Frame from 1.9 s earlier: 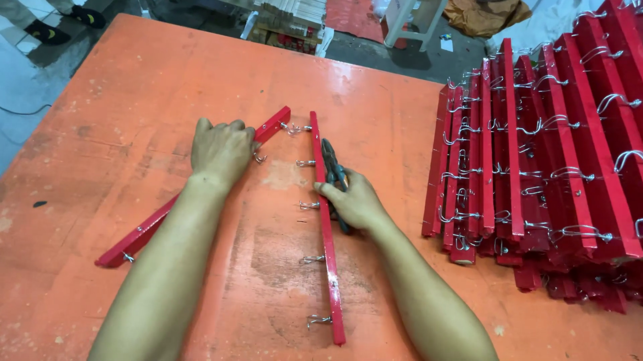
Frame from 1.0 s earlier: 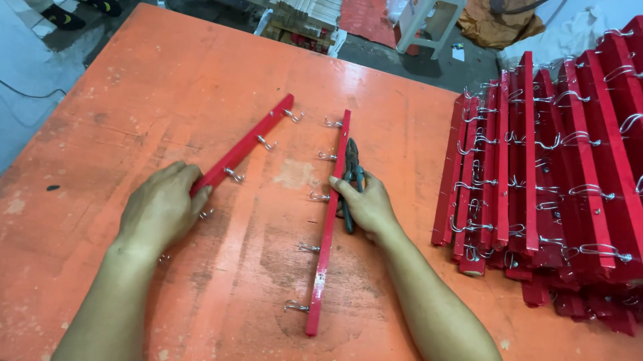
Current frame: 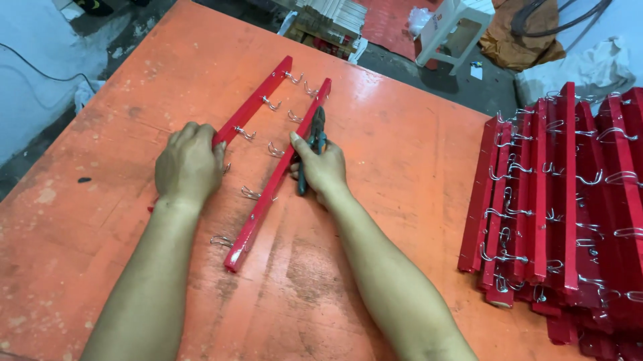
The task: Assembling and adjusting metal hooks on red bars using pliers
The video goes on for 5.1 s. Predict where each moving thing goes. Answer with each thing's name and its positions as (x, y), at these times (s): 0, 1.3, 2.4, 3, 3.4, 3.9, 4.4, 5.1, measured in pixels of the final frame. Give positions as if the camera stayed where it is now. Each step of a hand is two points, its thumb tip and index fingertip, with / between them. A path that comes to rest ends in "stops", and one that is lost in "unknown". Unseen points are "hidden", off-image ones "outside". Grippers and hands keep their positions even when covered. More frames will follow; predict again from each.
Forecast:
red bar with metal hooks: (228, 131) (216, 120) (170, 111) (176, 100) (178, 98) (179, 95) (160, 90) (143, 85)
red bar with metal hooks: (286, 160) (289, 158) (286, 111) (229, 91) (215, 86) (211, 88) (191, 84) (174, 76)
pliers with teal and orange handles: (314, 145) (333, 179) stops
left hand: (220, 150)/(210, 141) (183, 174)/(169, 159) (158, 147)/(142, 128) (164, 138)/(150, 131) (162, 141)/(146, 134) (155, 141)/(142, 132) (132, 140)/(117, 134) (115, 124)/(101, 124)
right hand: (292, 135)/(301, 149) (299, 150)/(291, 141) (291, 132)/(307, 126) (218, 79)/(236, 88) (205, 70)/(226, 78) (181, 74)/(214, 77) (158, 99)/(187, 77) (153, 114)/(152, 87)

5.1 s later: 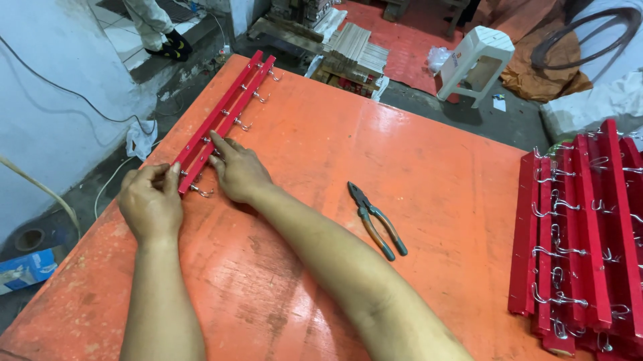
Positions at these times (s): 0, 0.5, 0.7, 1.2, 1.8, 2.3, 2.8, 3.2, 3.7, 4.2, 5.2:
red bar with metal hooks: (203, 131) (221, 122) (411, 198) stops
red bar with metal hooks: (228, 122) (232, 114) (251, 115) stops
left hand: (177, 166)/(166, 166) (208, 178)/(205, 166) (215, 175)/(210, 164) (369, 249)/(377, 232) (600, 273)/(604, 243) outside outside outside outside outside outside
right hand: (210, 157)/(210, 133) (214, 170)/(212, 141) (242, 179)/(246, 150) (384, 251)/(399, 240) (617, 326)/outside outside outside outside outside outside outside

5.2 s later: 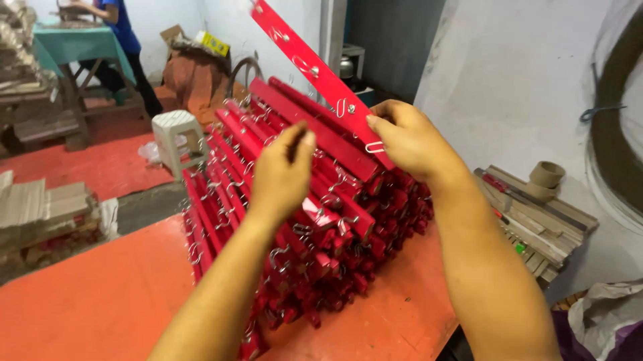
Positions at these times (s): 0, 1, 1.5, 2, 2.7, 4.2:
red bar with metal hooks: (327, 82) outside outside outside outside outside
left hand: (310, 137)/(308, 124) outside outside outside outside outside
right hand: (368, 123)/(365, 122) outside outside outside outside outside

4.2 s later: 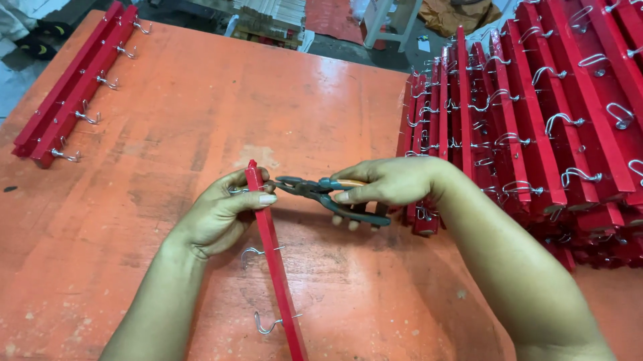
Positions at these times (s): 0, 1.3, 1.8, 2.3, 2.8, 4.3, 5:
pliers with teal and orange handles: (330, 195) (301, 226) (313, 236) (340, 236) (341, 240) (370, 247) (327, 278)
red bar with metal hooks: (278, 276) (281, 271) (289, 261) (324, 269) (327, 271) (309, 275) (296, 264)
left hand: (269, 200)/(267, 176) (275, 194)/(273, 175) (283, 178)/(275, 165) (299, 236)/(300, 225) (307, 230)/(323, 210) (317, 253)/(313, 228) (304, 238)/(296, 219)
right hand: (337, 201)/(318, 199) (308, 213)/(302, 246) (299, 239)/(297, 247) (320, 267)/(339, 262) (325, 276)/(321, 256) (375, 253)/(374, 264) (331, 262)/(331, 302)

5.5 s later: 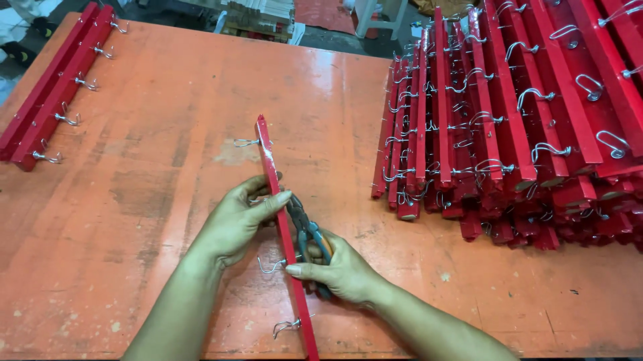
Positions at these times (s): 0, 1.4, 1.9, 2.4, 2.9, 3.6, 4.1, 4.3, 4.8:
pliers with teal and orange handles: (306, 236) (323, 207) (322, 207) (323, 206) (314, 199) (347, 233) (340, 252) (338, 250) (323, 244)
red bar with metal hooks: (288, 249) (306, 223) (303, 224) (305, 225) (297, 223) (278, 231) (283, 242) (279, 239) (268, 228)
left hand: (287, 196)/(285, 186) (296, 238)/(281, 252) (289, 242)/(277, 255) (285, 239)/(282, 236) (296, 226)/(301, 211) (289, 257)/(293, 213) (305, 265)/(292, 233) (302, 262)/(290, 235) (289, 244)/(278, 219)
right hand: (287, 269)/(301, 256) (308, 242)/(314, 231) (300, 249)/(307, 238) (302, 248)/(313, 236) (293, 242)/(294, 210) (357, 246)/(358, 254) (353, 261)/(348, 263) (346, 256)/(347, 266) (327, 238)/(344, 257)

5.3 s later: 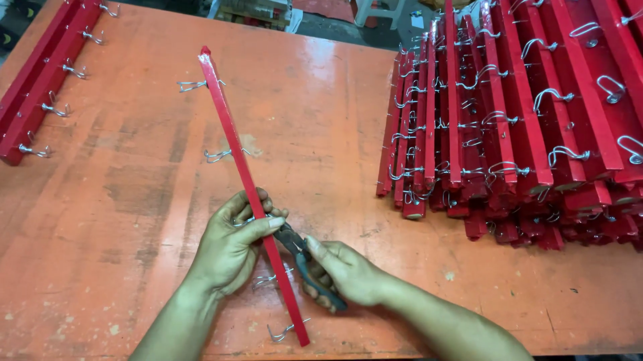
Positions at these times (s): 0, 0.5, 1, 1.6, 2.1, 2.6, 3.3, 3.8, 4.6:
pliers with teal and orange handles: (303, 259) (331, 210) (326, 214) (330, 208) (341, 172) (343, 178) (318, 226) (308, 236) (329, 232)
red bar with metal hooks: (258, 211) (274, 210) (310, 226) (308, 224) (328, 190) (322, 196) (303, 248) (295, 259) (281, 263)
left hand: (278, 223)/(266, 197) (249, 205)/(270, 188) (288, 209)/(308, 199) (301, 218)/(283, 201) (281, 219)/(304, 221) (305, 266)/(307, 252) (272, 202)/(270, 190) (224, 157)/(278, 161) (270, 183)/(271, 172)
right hand: (309, 240)/(311, 285) (314, 241)/(318, 217) (304, 256)/(309, 196) (315, 260)/(317, 198) (329, 205)/(321, 206) (329, 172)/(324, 183) (297, 239)/(306, 246) (291, 255)/(300, 252) (327, 235)/(321, 248)

